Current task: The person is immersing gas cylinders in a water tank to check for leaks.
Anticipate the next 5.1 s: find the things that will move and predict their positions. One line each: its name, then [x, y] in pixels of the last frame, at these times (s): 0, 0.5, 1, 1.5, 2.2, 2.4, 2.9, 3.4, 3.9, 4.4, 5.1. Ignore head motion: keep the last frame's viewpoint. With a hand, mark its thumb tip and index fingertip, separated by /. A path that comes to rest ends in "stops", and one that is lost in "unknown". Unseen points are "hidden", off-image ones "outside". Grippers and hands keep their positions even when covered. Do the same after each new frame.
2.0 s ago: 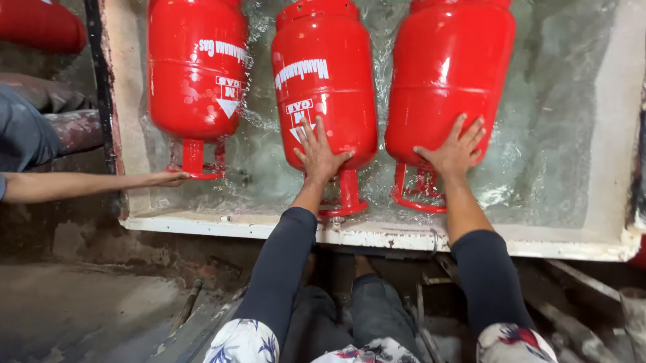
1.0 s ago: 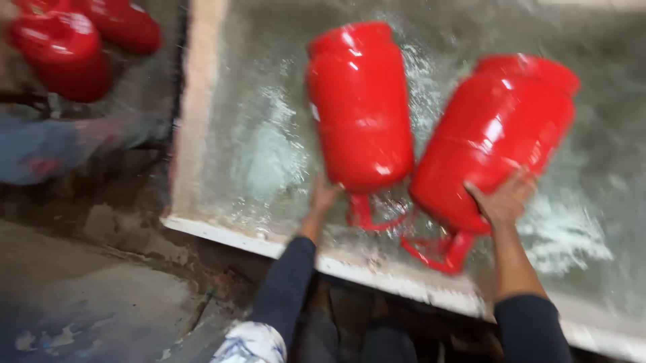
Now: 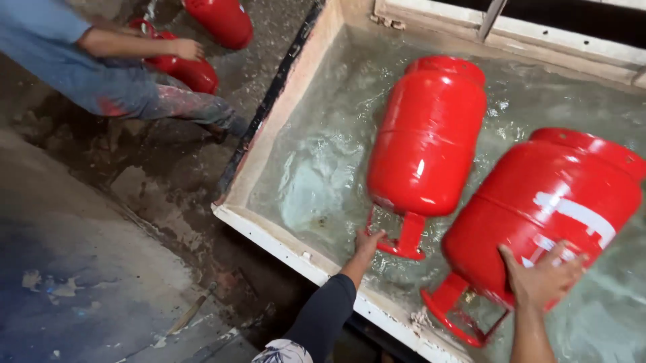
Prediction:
red gas cylinder: [426, 146] [416, 135] [289, 47] [289, 47] [289, 47] [289, 47] hidden hidden hidden hidden hidden
red gas cylinder: [540, 222] [514, 212] [508, 188] [473, 157] [439, 131] [439, 132] [480, 125] stops
red gas cylinder: hidden outside outside outside outside outside outside [633, 253] [552, 224] [498, 193] [460, 158]
left hand: [385, 230]/[366, 226] [353, 228]/[349, 228] [363, 278]/[355, 266] [361, 272]/[350, 265] [361, 273]/[351, 269] [365, 271]/[354, 266] [358, 270]/[346, 267] [360, 270]/[347, 262] [361, 274]/[350, 266] [360, 276]/[349, 270] [368, 277]/[353, 265]
right hand: [502, 249]/[565, 244] [445, 252]/[495, 234] [423, 244]/[459, 216] [424, 214]/[480, 200] [389, 198]/[421, 174] [381, 199]/[419, 173] [599, 279]/outside [578, 308]/[636, 337] [521, 314]/[529, 316] [525, 321]/[501, 314] [431, 328]/[440, 334]

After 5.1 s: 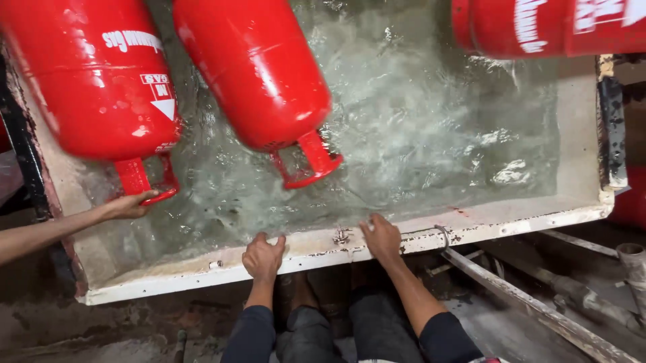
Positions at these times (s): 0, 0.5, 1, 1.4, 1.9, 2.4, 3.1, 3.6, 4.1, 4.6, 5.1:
red gas cylinder: [257, 71] [200, 35] [192, 44] [211, 58] [234, 72] [249, 75] [234, 78] [215, 83] [221, 94] [208, 93] [199, 98]
red gas cylinder: [550, 25] [550, 25] [550, 25] [550, 25] [550, 25] [520, 7] [424, 32] [336, 72] [326, 81] [320, 70] [308, 63]
left hand: [282, 236]/[265, 238] [247, 163]/[256, 164] [222, 158]/[233, 153] [230, 161]/[236, 163] [232, 192]/[243, 188] [243, 194]/[255, 190] [219, 203]/[234, 191] [223, 192]/[238, 193] [232, 190]/[243, 192] [226, 193]/[239, 197] [218, 193]/[229, 198]
right hand: [357, 224]/[368, 219] [356, 216]/[375, 217] [353, 220]/[374, 220] [354, 224]/[374, 221] [507, 147]/[498, 150] [513, 101]/[496, 97] [434, 150]/[402, 145] [387, 178]/[360, 179] [374, 174]/[352, 182] [374, 168]/[352, 177] [363, 159]/[341, 168]

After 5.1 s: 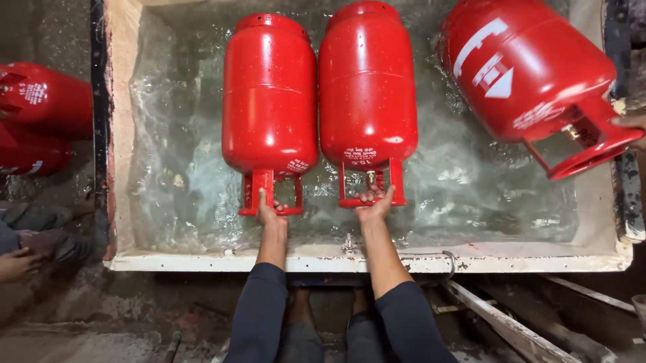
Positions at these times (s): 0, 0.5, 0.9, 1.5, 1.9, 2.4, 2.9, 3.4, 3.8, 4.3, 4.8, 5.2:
red gas cylinder: [270, 103] [264, 98] [260, 102] [250, 110] [250, 106] [258, 114] [281, 99] stops
red gas cylinder: [367, 93] [365, 101] [361, 95] [357, 105] [382, 96] stops
white metal grid frame with handle: hidden hidden outside outside outside [312, 155] [378, 117] [399, 118] [404, 118] [403, 112] [388, 102] [388, 102]
left hand: [260, 188]/[268, 195] [258, 183]/[267, 189] [256, 184]/[263, 189] [254, 185]/[261, 190] [258, 178]/[264, 183] [270, 179]/[273, 180] [331, 233]/[319, 222] [410, 262]/[408, 259] [418, 266]/[420, 258] [398, 252]/[389, 241] [367, 234]/[347, 234] [366, 235]/[349, 236]
right hand: [397, 187]/[376, 190] [395, 193]/[372, 198] [394, 191]/[371, 197] [397, 190]/[376, 196] [391, 211]/[383, 202] [356, 354]/[385, 298] [369, 309]/[397, 283] [368, 304]/[400, 280] [368, 304]/[401, 280] [386, 294]/[405, 276] [387, 214]/[392, 200] [359, 205]/[364, 199]

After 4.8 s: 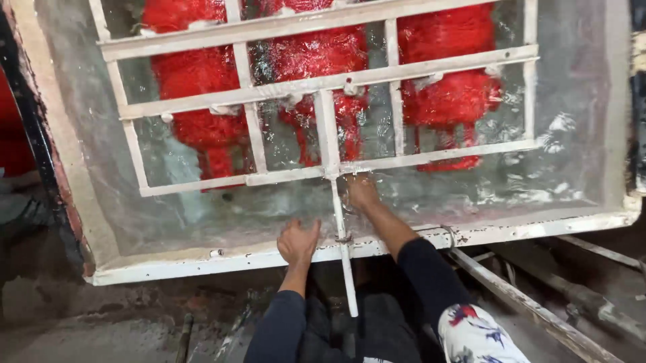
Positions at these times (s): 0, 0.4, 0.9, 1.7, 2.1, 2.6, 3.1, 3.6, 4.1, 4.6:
right hand: [345, 193]/[350, 177] [315, 188]/[321, 180] [301, 196]/[305, 187] [367, 231]/[373, 212] [371, 235]/[390, 234] [373, 232]/[393, 230] [376, 231]/[394, 229] [377, 231]/[396, 230] [378, 230]/[395, 226] [375, 233]/[393, 231]

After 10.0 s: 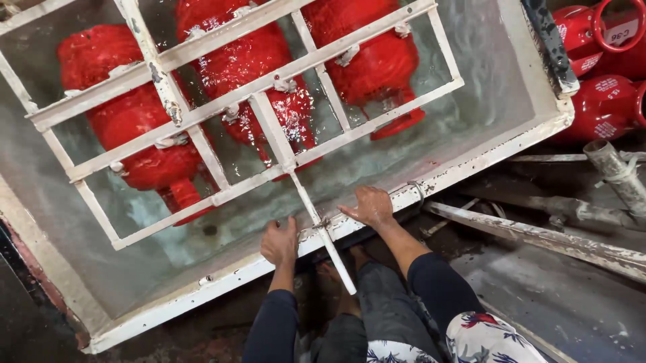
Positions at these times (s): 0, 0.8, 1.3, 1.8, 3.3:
thin metal rod with hooked end: [418, 194] [418, 194] [422, 186] [429, 190] [453, 150]
left hand: [292, 217]/[279, 224] [292, 216]/[279, 223] [275, 243]/[274, 268] [265, 246]/[289, 250] [274, 252]/[285, 250]
right hand: [340, 207]/[359, 196] [343, 208]/[361, 197] [427, 190]/[427, 192] [422, 203]/[424, 205] [478, 178]/[457, 174]

